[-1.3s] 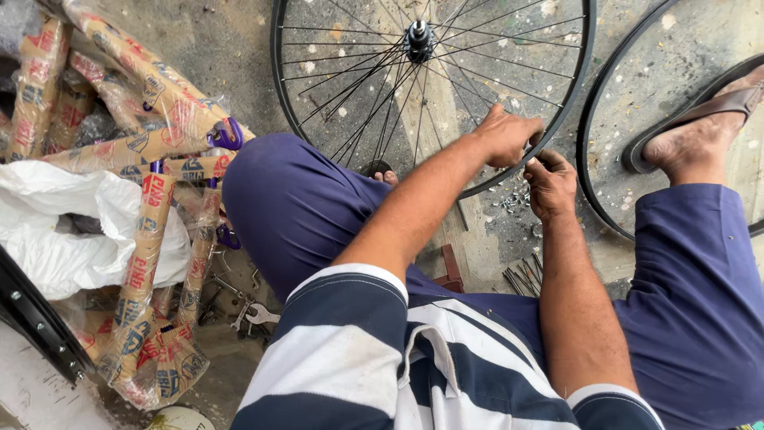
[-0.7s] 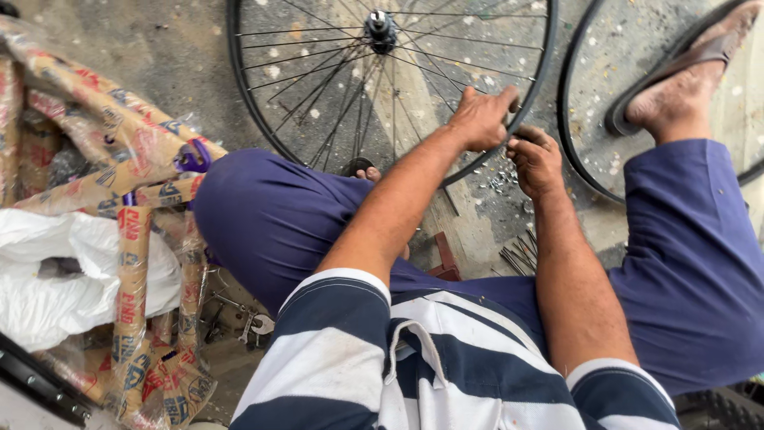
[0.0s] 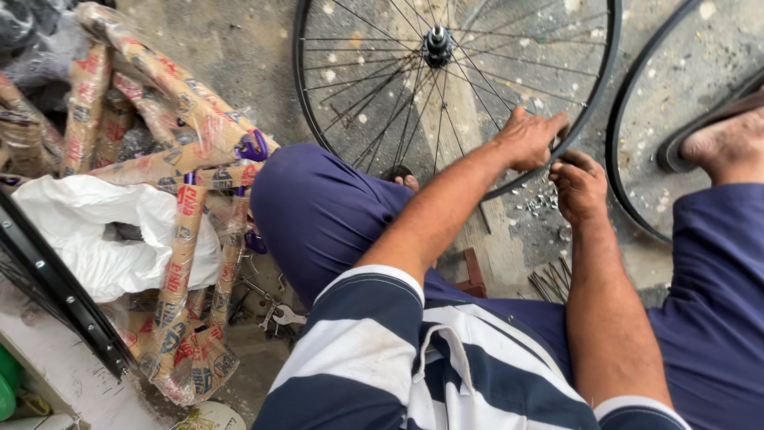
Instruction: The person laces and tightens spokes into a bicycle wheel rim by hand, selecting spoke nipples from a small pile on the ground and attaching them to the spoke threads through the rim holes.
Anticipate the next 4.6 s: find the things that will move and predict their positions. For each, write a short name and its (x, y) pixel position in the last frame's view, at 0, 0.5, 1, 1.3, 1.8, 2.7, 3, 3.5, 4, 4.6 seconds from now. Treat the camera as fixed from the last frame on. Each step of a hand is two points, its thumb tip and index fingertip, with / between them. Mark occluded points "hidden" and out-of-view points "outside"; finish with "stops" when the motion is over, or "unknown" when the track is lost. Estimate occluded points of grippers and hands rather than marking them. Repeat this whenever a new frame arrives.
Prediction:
black spoked bicycle wheel: (448, 60) (445, 62) (452, 65) (454, 67) (454, 63) (455, 73) (448, 72) (435, 93) (431, 104) (431, 107)
handful of small silver spoke nipples: hidden hidden (568, 173) (565, 171) (564, 168) (563, 176) (567, 176) (570, 197) (567, 194) hidden
left hand: (545, 147)/(562, 131) (552, 154)/(562, 132) (504, 100)/(510, 85) (445, 125)/(438, 105) (432, 114)/(420, 86) (467, 157)/(449, 115) (503, 175)/(487, 162) (534, 154)/(521, 149) (542, 147)/(520, 135) (542, 148)/(523, 139)
right hand: (557, 161)/(558, 148) (556, 167)/(557, 150) (578, 137)/(567, 152) (577, 133)/(570, 149) (574, 129)/(568, 143) (566, 141)/(565, 150) (569, 154)/(566, 148) (567, 170)/(568, 169) (566, 164)/(567, 167) (547, 167)/(555, 160)

